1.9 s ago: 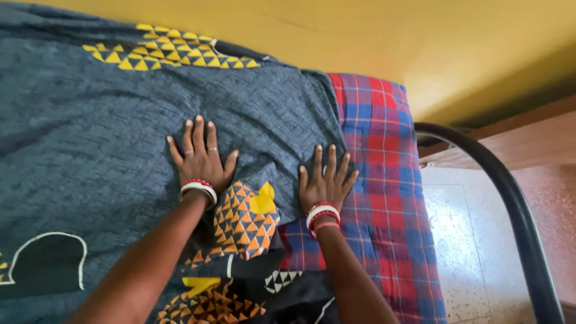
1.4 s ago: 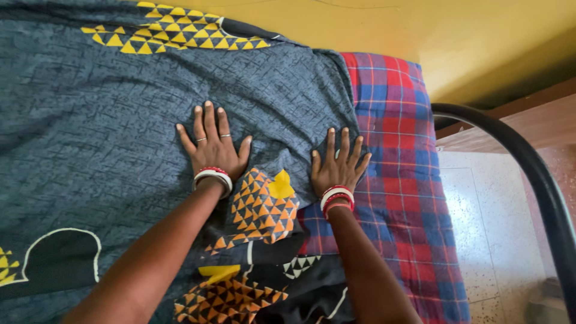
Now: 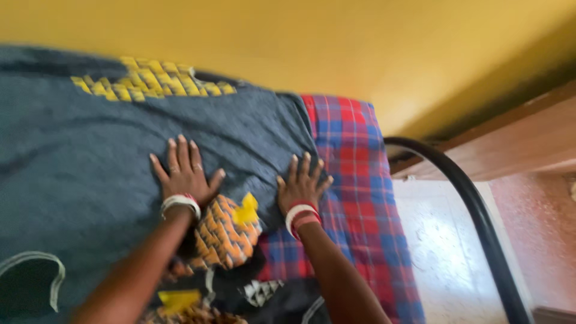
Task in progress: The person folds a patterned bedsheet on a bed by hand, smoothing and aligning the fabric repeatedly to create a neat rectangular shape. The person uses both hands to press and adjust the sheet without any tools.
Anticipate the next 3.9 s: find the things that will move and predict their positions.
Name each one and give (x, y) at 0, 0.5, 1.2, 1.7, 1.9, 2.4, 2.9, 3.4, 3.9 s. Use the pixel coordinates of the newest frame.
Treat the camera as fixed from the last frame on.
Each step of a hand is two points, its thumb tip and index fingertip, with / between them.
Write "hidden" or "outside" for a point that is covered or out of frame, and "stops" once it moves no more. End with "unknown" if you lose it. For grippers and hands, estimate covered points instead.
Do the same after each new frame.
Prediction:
dark grey patterned bedsheet: (131, 184) (140, 199) (59, 259) (42, 280) (48, 279) (57, 252) (58, 262) (51, 270) (44, 287)
left hand: (222, 171)/(191, 143) (217, 176)/(186, 150) (245, 264)/(229, 210) (246, 192)/(240, 188) (289, 205)/(265, 176) (291, 157)/(285, 143) (286, 157)/(280, 151) (291, 160)/(284, 143) (332, 201)/(307, 172)
right hand: (280, 179)/(297, 159) (278, 182)/(294, 160) (292, 228)/(285, 205) (347, 163)/(348, 164) (352, 153)/(354, 151) (321, 176)/(332, 154) (350, 146)/(347, 152) (280, 200)/(276, 190) (367, 155)/(367, 163)

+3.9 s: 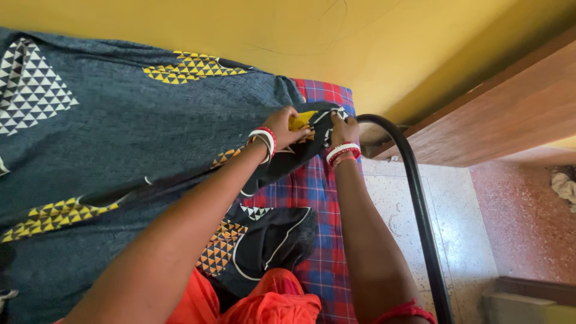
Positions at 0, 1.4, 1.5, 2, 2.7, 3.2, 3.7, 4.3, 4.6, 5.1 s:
dark grey patterned bedsheet: (153, 157) (160, 158) (164, 149) (180, 131) (214, 118) (219, 119) (214, 121) (219, 117) (218, 116) (219, 121)
left hand: (305, 134)/(294, 119) (280, 135)/(274, 127) (280, 135)/(274, 128) (275, 120)/(277, 106) (284, 121)/(276, 103) (283, 121)/(275, 103) stops
right hand: (333, 114)/(334, 121) (322, 170)/(326, 164) (320, 163)/(324, 158) (320, 119)/(321, 104) (312, 139)/(309, 131) (319, 107)/(321, 102) (314, 121)/(318, 118) (333, 85)/(338, 75) (334, 97)/(348, 96) (353, 98)/(363, 96)

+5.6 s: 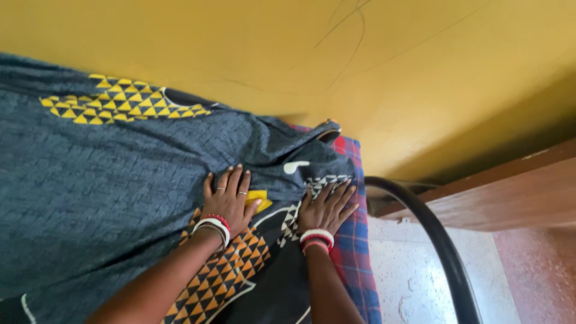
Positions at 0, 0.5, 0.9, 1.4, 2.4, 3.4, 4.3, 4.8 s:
dark grey patterned bedsheet: (157, 193) (165, 186) (163, 186) (169, 195) (166, 186) (173, 188) (170, 185) (168, 187)
left hand: (258, 196)/(247, 170) (282, 150)/(280, 125) (287, 127)/(291, 114) (273, 168)/(270, 145) (267, 172)/(267, 145) (266, 176)/(264, 150) stops
right hand: (309, 189)/(336, 180) (307, 190)/(332, 182) (308, 191)/(333, 184) (306, 189)/(331, 182) (284, 190)/(280, 174) (348, 177)/(362, 164) (312, 152)/(318, 142) (310, 145)/(322, 133)

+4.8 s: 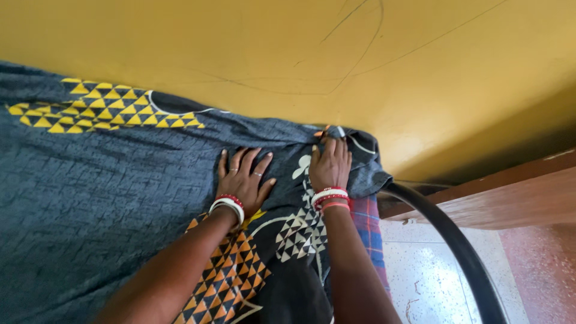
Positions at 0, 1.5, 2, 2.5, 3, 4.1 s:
dark grey patterned bedsheet: (167, 198) outside outside (10, 243) (25, 233) (37, 226)
left hand: (272, 180)/(268, 155) (251, 156)/(252, 144) (254, 166)/(242, 160) (281, 206)/(259, 168) (278, 159)/(261, 162) (271, 117)/(258, 92)
right hand: (314, 147)/(326, 134) (312, 197)/(327, 172) (321, 192)/(325, 175) (356, 174)/(360, 165) (380, 132)/(402, 96) (305, 191)/(310, 159)

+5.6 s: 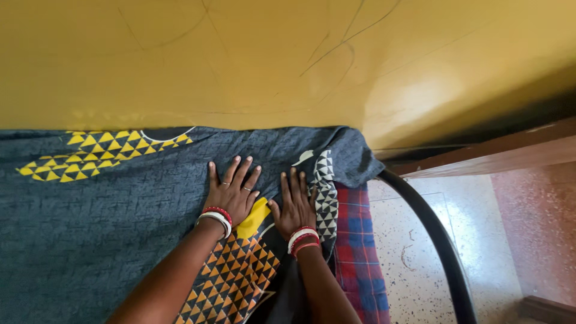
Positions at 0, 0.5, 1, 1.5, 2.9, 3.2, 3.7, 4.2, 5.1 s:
dark grey patterned bedsheet: (162, 216) (173, 213) (174, 234) (185, 237) (199, 227) (208, 220) (207, 216) stops
left hand: (257, 192)/(258, 168) (258, 193)/(259, 168) (259, 210)/(249, 185) (259, 213)/(247, 189) (302, 204)/(294, 179) (304, 208)/(295, 181) stops
right hand: (271, 201)/(286, 173) (286, 196)/(302, 172) (349, 210)/(359, 189) (350, 197)/(361, 191) (383, 196)/(399, 197) (375, 203)/(381, 187) (365, 159)/(372, 152) (358, 153)/(366, 154) (347, 145)/(361, 145)

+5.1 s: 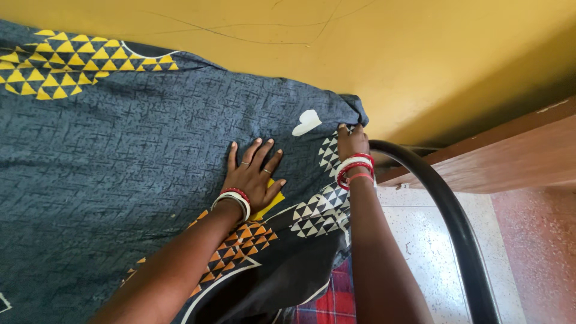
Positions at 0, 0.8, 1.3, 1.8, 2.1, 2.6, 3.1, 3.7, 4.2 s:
dark grey patterned bedsheet: (176, 180) (181, 176) (181, 176) (179, 175) (177, 177) (176, 179) (170, 188) (173, 193) (151, 198)
left hand: (283, 182)/(278, 152) (282, 183)/(277, 153) (280, 184)/(275, 155) (280, 184)/(275, 155) (281, 183)/(276, 155) (282, 185)/(277, 156) (280, 184)/(277, 154) (282, 185)/(277, 155) (269, 193)/(271, 161)
right hand: (341, 123)/(356, 127) (364, 129)/(366, 128) (376, 120)/(369, 110) (362, 122)/(358, 117) (375, 117)/(378, 112) (350, 131)/(377, 123) (275, 173)/(296, 149) (288, 188)/(318, 176) (255, 219)/(287, 200)

